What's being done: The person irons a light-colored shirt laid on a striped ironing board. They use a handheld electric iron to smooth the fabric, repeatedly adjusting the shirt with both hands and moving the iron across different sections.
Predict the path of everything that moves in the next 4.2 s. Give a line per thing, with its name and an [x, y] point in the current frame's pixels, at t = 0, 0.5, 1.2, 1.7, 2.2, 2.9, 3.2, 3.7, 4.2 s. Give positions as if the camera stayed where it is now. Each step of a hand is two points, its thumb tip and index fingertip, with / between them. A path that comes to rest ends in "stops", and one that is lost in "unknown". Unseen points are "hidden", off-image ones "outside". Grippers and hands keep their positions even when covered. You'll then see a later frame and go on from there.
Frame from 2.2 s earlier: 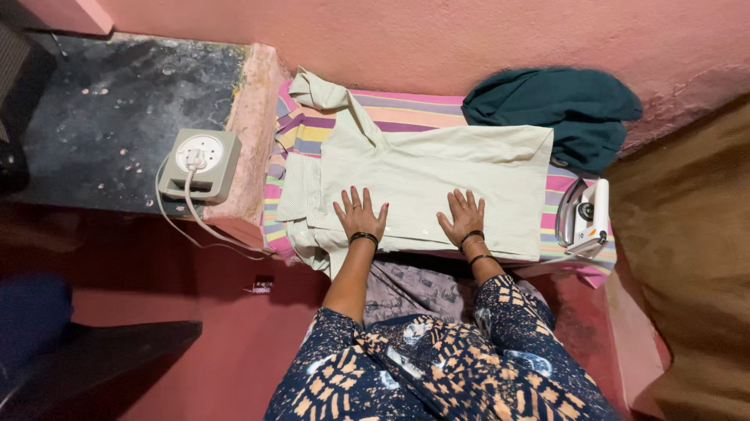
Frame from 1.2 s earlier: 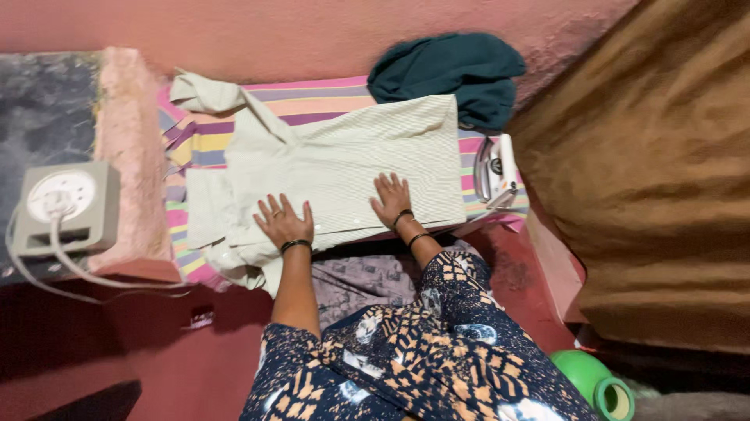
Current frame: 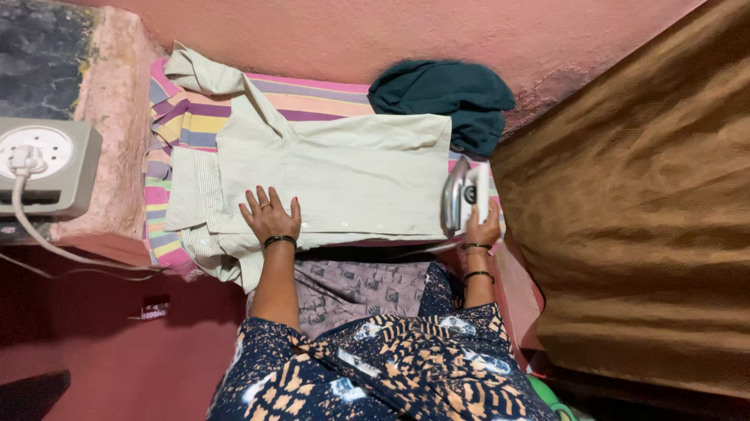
steel electric iron with white handle: [466, 195] [402, 188] [417, 160] [424, 167] [443, 189] [406, 189] [407, 176] [416, 185] [393, 175]
right hand: [475, 204]/[492, 196] [413, 195]/[422, 181] [424, 165]/[434, 149] [431, 172]/[442, 155] [453, 193]/[466, 177] [424, 195]/[430, 181] [422, 182]/[429, 168] [430, 190]/[438, 175] [414, 179]/[419, 162]

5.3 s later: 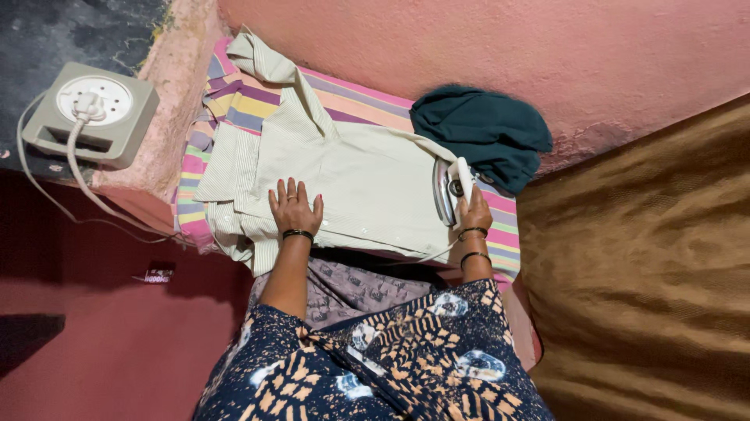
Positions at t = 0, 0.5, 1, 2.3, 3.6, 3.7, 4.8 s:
steel electric iron with white handle: [452, 191] [427, 197] [406, 162] [380, 152] [365, 130] [367, 127] [340, 166]
right hand: [461, 195]/[474, 178] [443, 206]/[451, 187] [419, 166]/[426, 146] [396, 161]/[406, 143] [377, 132]/[384, 113] [379, 129]/[386, 109] [362, 172]/[363, 153]

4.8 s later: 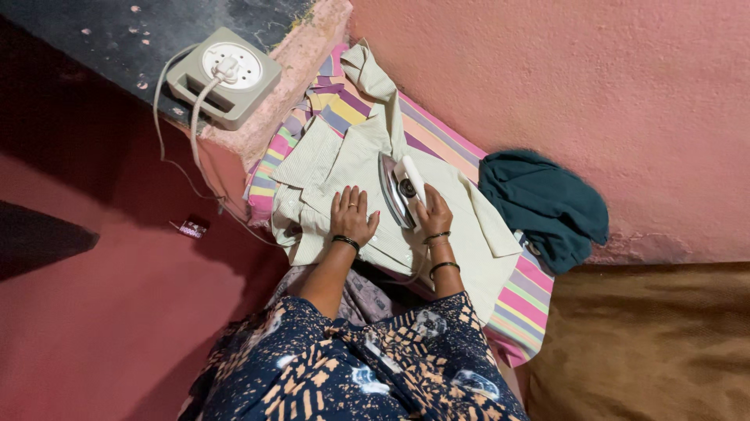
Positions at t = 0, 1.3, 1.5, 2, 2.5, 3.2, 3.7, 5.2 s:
steel electric iron with white handle: [401, 189] [379, 161] [380, 172] [370, 176] [370, 157] [395, 178] [395, 160] [390, 142]
right hand: [419, 202]/[427, 185] [393, 174]/[403, 155] [394, 186]/[405, 165] [391, 189]/[397, 169] [389, 168]/[399, 149] [409, 189]/[419, 175] [409, 172]/[418, 157] [402, 154]/[413, 139]

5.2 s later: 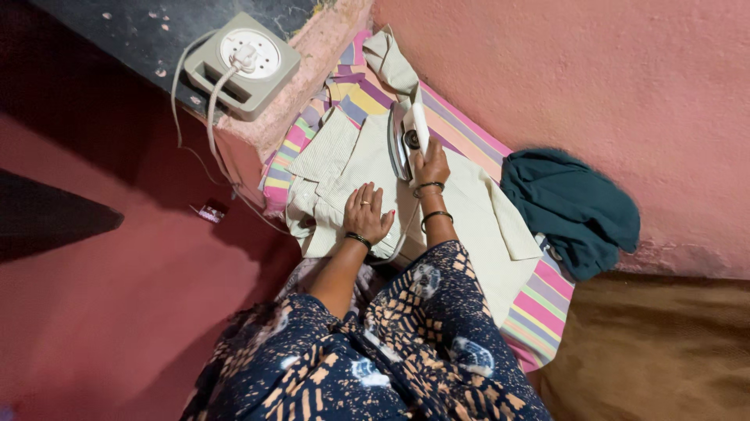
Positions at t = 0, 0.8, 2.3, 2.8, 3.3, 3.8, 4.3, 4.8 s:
steel electric iron with white handle: [408, 140] [435, 208] [427, 216] [444, 215] [450, 206] [455, 225] [467, 246] [472, 254]
right hand: [419, 153]/[432, 138] [449, 222]/[461, 210] [443, 233]/[454, 217] [455, 230]/[469, 217] [458, 221]/[472, 209] [463, 241]/[479, 229] [475, 264]/[491, 253] [480, 273]/[496, 263]

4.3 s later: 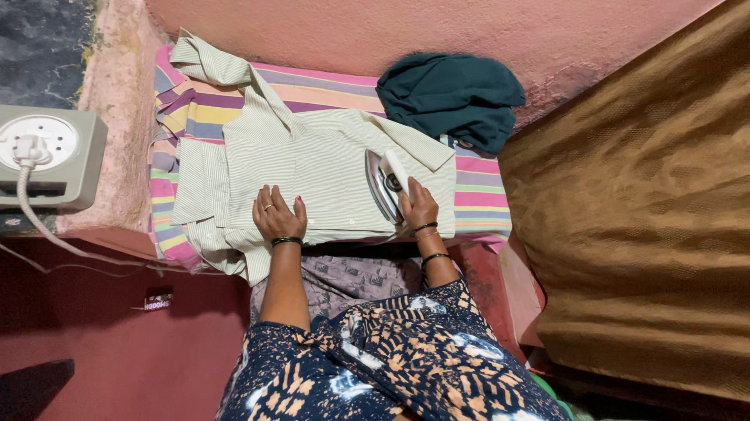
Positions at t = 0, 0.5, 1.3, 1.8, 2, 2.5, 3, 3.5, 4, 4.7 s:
steel electric iron with white handle: [388, 184] [397, 188] [389, 150] [387, 154] [385, 152] [372, 157] [363, 158] [360, 159] [355, 159] [348, 165]
right hand: [404, 194]/[411, 177] [414, 200]/[421, 183] [398, 159]/[408, 137] [391, 168]/[407, 140] [390, 165]/[404, 138] [385, 166]/[392, 141] [376, 168]/[382, 143] [363, 173]/[376, 144] [365, 174]/[368, 145] [359, 179]/[361, 149]

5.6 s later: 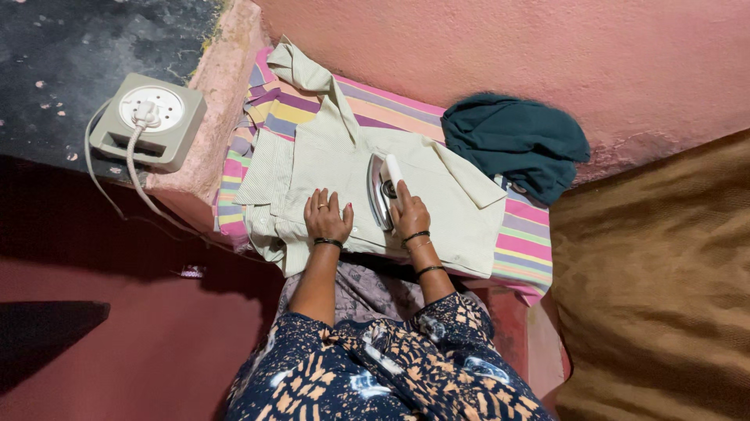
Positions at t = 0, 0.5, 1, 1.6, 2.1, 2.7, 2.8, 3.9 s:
steel electric iron with white handle: [386, 191] [377, 184] [375, 180] [367, 181] [358, 176] [342, 184] [338, 188] [334, 145]
right hand: [393, 207]/[402, 181] [391, 200]/[397, 173] [385, 197]/[393, 170] [380, 197]/[384, 171] [371, 191]/[374, 164] [364, 198]/[362, 171] [363, 200]/[359, 173] [346, 159]/[348, 131]

